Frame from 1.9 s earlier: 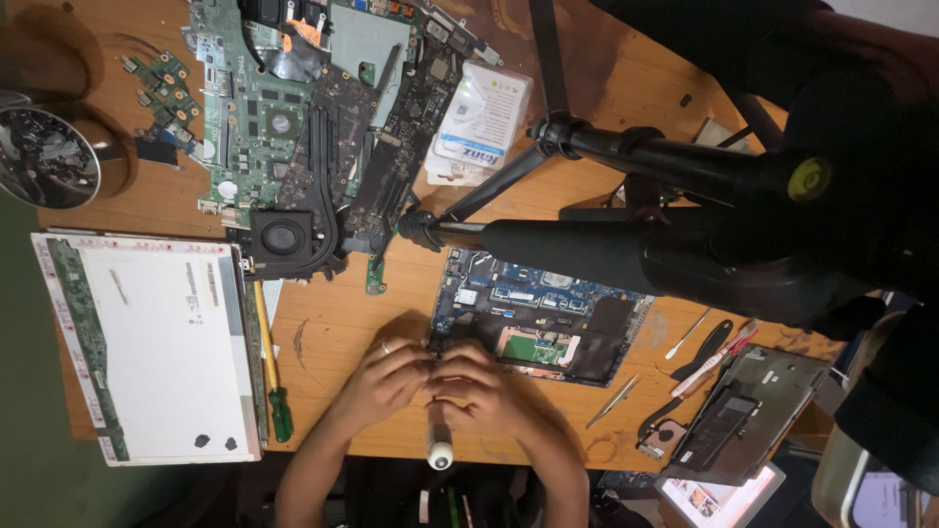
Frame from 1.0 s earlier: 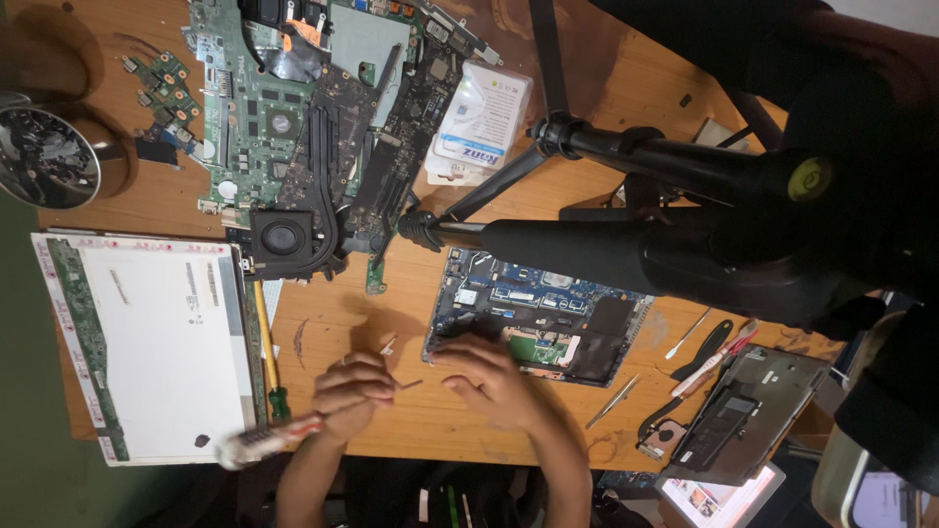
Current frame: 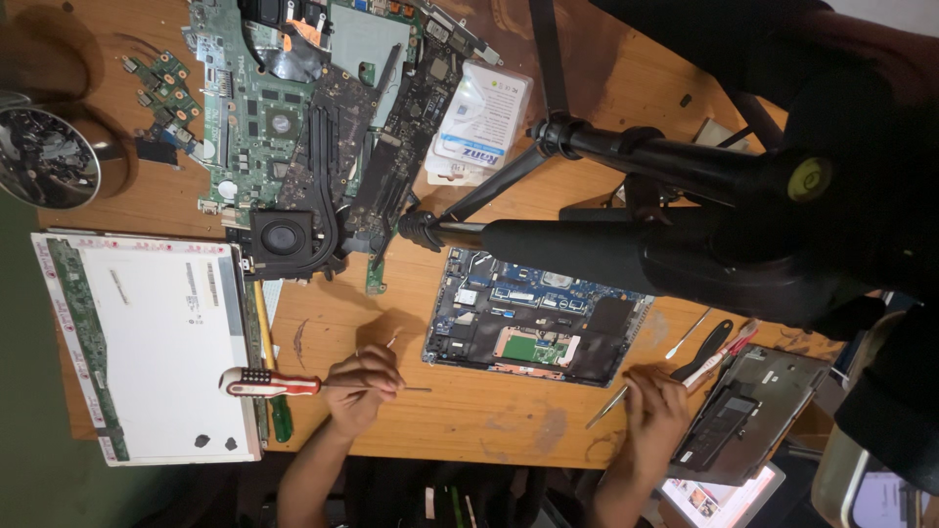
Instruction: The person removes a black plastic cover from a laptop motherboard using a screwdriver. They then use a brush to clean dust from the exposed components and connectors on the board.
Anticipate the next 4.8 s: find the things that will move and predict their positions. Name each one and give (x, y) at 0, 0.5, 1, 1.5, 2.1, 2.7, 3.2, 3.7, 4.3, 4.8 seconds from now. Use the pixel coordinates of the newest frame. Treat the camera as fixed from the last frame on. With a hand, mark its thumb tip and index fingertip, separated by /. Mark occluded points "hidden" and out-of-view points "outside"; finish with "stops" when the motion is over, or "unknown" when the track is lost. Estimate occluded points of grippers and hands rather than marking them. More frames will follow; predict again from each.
red and white screwdriver: (311, 386) (308, 397) (465, 472) (572, 418) (604, 438) (691, 434) (656, 403) (630, 386) (612, 399) (626, 412)
opened laptop with blue motherboard: (536, 315) (536, 315) (536, 315) (536, 315) (536, 315) (540, 316) (540, 316) (540, 316) (536, 327) (535, 338)
left hand: (394, 383)/(391, 394) (389, 384)/(394, 389) (451, 416)/(444, 410) (444, 376)/(449, 355) (469, 373)/(453, 349) (466, 378)/(456, 340) (467, 379)/(455, 344) (456, 333)/(433, 300) (444, 342)/(427, 321) (422, 335)/(429, 320)
right hand: (627, 386)/(633, 373) (656, 396)/(658, 391) (504, 456)/(519, 421) (557, 412)/(553, 404) (590, 428)/(586, 418) (680, 425)/(678, 410) (648, 368)/(646, 363) (621, 359)/(622, 350) (591, 380)/(604, 366) (603, 390)/(619, 376)

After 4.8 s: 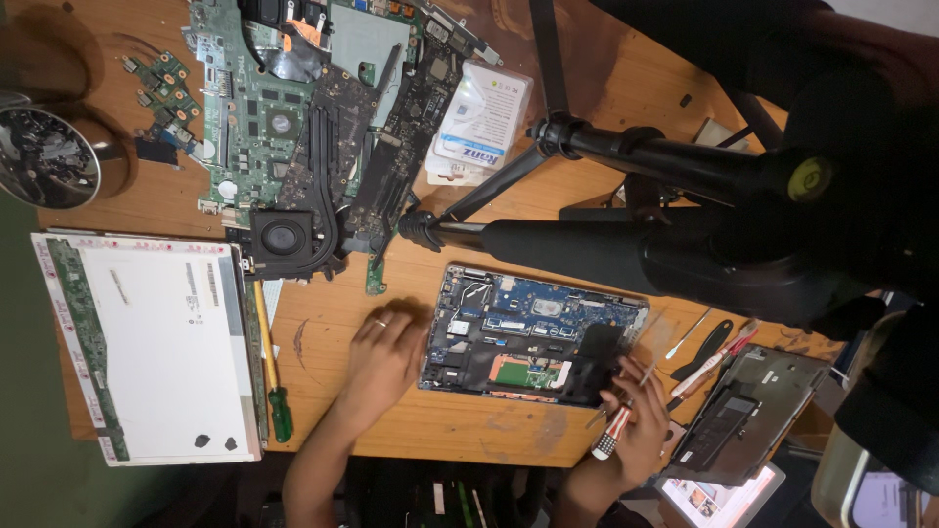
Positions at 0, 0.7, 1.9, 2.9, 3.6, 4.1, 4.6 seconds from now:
red and white screwdriver: (624, 412) (605, 435) (496, 400) (484, 422) (478, 433) (486, 419) (486, 401)
left hand: (420, 334)/(427, 319) (438, 338)/(452, 320) (454, 352)/(456, 349) (464, 359)/(457, 353) (469, 359)/(455, 358) (465, 360)/(461, 362) (454, 345)/(457, 344)
right hand: (601, 390)/(617, 376) (591, 423)/(588, 407) (459, 373)/(463, 375) (467, 405)/(475, 393) (465, 417)/(458, 412) (466, 410)/(466, 395) (464, 380)/(468, 373)

